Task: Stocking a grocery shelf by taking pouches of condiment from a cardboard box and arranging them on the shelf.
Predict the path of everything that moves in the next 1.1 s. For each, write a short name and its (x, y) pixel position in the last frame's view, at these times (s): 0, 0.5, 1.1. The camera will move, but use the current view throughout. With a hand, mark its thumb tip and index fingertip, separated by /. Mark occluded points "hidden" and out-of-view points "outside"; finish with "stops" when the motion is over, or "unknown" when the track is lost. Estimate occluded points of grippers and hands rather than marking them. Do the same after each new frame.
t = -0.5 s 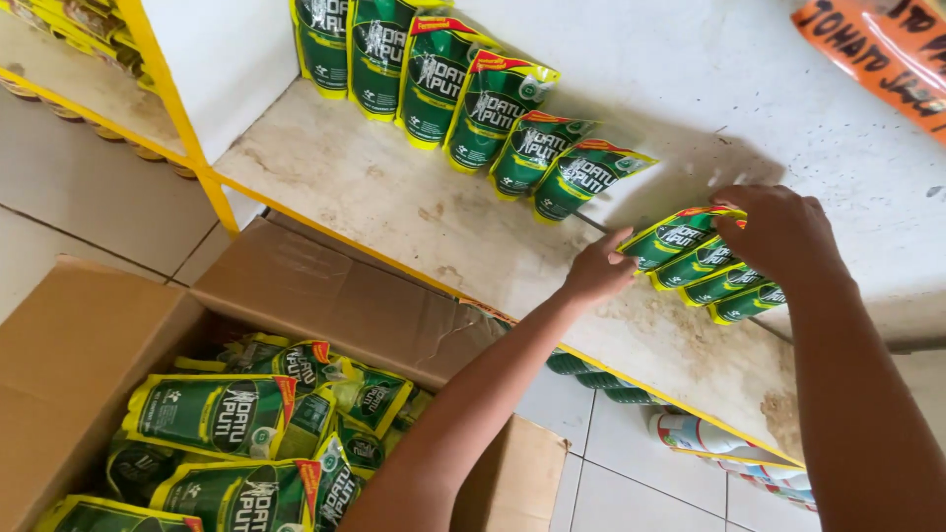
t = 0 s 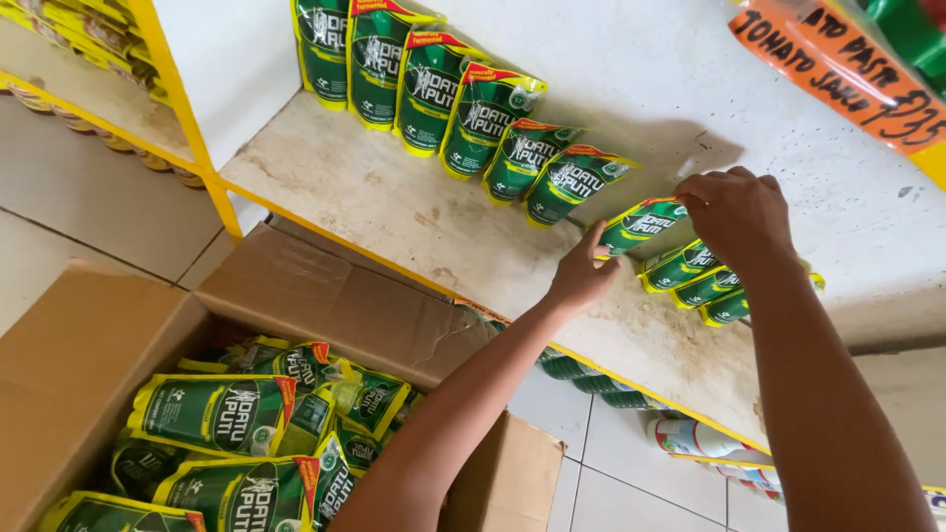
small green Datu Puti pouch: (640, 226) (624, 213) (616, 168)
left hand: (618, 262)/(600, 220) (611, 253)/(585, 206) (663, 254)/(655, 232)
right hand: (682, 196)/(683, 199) (664, 185)/(659, 183) (797, 209)/(809, 189)

